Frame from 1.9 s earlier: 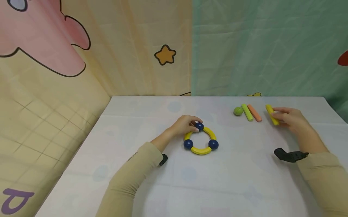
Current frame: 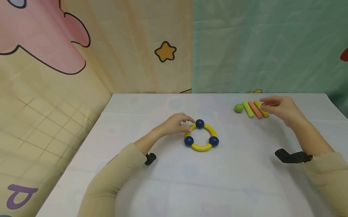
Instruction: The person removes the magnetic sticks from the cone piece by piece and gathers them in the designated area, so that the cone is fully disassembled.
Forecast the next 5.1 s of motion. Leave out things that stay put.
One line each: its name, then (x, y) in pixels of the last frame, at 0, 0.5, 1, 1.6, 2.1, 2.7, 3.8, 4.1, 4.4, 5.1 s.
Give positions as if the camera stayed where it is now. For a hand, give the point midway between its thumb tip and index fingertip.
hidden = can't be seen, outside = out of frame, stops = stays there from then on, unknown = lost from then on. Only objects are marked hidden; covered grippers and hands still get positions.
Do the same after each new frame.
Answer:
curved yellow magnetic stick: (202, 148) (202, 148) (202, 148) (199, 147) (199, 147) (200, 154) (202, 154) (202, 150) (204, 145) (210, 123)
left hand: (192, 127) (191, 139) (190, 141) stops
right hand: (259, 103) (223, 125) (201, 143) (196, 150) (196, 151) (199, 156) (201, 156) (201, 153) (203, 148) (209, 124)

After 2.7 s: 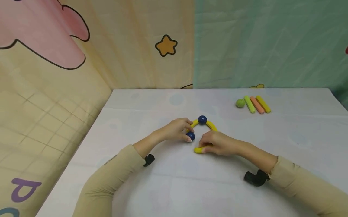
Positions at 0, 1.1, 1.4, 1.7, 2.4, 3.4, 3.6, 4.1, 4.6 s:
curved yellow magnetic stick: (201, 150) (203, 150) (203, 146) (205, 141) (211, 119) (210, 105) (209, 104) (207, 105) (206, 105)
right hand: (200, 152) (202, 152) (203, 149) (204, 144) (211, 120) (209, 105) (209, 104) (205, 104) (210, 107)

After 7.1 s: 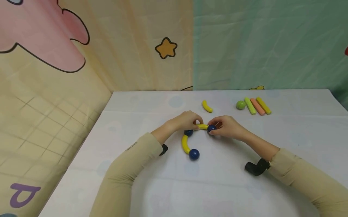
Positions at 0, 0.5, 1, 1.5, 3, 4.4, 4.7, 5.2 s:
curved yellow magnetic stick: (202, 127) (202, 127) (202, 127) (202, 127) (201, 127) (197, 126) (197, 127) (201, 118)
dark blue magnetic ball: (212, 130) (212, 130) (230, 123) (241, 117) (244, 114) stops
left hand: (201, 127) (201, 128) (201, 128) (201, 128) (189, 129) (190, 132) (190, 133) (190, 136)
right hand: (209, 130) (210, 130) (228, 123) (239, 116) (242, 109) (194, 127) (194, 127) (198, 120)

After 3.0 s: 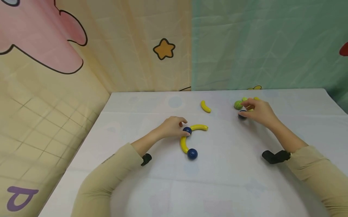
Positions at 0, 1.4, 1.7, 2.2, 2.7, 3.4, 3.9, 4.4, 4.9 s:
curved yellow magnetic stick: (200, 127) (196, 127) (196, 127) (199, 118) (206, 115) (200, 107) stops
right hand: (240, 110) (192, 128) (192, 128) (196, 120) (203, 114) (197, 105) (195, 103) (196, 103) (194, 109)

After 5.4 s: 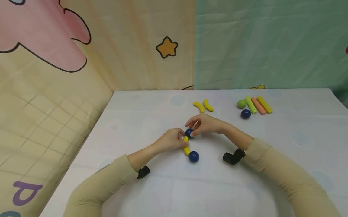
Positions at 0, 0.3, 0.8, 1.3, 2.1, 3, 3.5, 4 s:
dark blue magnetic ball: (189, 133) (190, 133) (191, 133) (192, 132) (192, 132) (193, 132) (193, 133) (213, 109)
dark blue magnetic ball: (194, 156) (194, 156) (199, 156) (199, 156) (202, 155) stops
left hand: (186, 141) (186, 141) (186, 140) (191, 146) (192, 150) (190, 143) stops
right hand: (188, 131) (187, 135) (189, 133) (199, 147) (198, 157) (189, 135) (190, 134) (210, 110)

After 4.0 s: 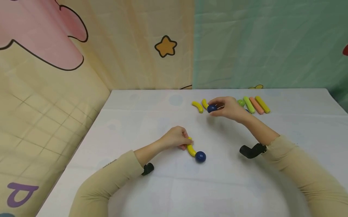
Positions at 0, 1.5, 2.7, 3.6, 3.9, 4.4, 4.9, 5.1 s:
dark blue magnetic ball: (212, 109) (234, 109) stops
dark blue magnetic ball: (201, 157) (201, 157) (201, 157) (201, 155) (201, 156) (202, 155) (206, 151) (207, 147)
left hand: (189, 144) (189, 143) (189, 142) (192, 150) (191, 151) (192, 152) (194, 151) (194, 149)
right hand: (209, 109) (231, 108) (226, 112) (197, 155) (196, 157) (197, 158) (201, 155) (204, 151)

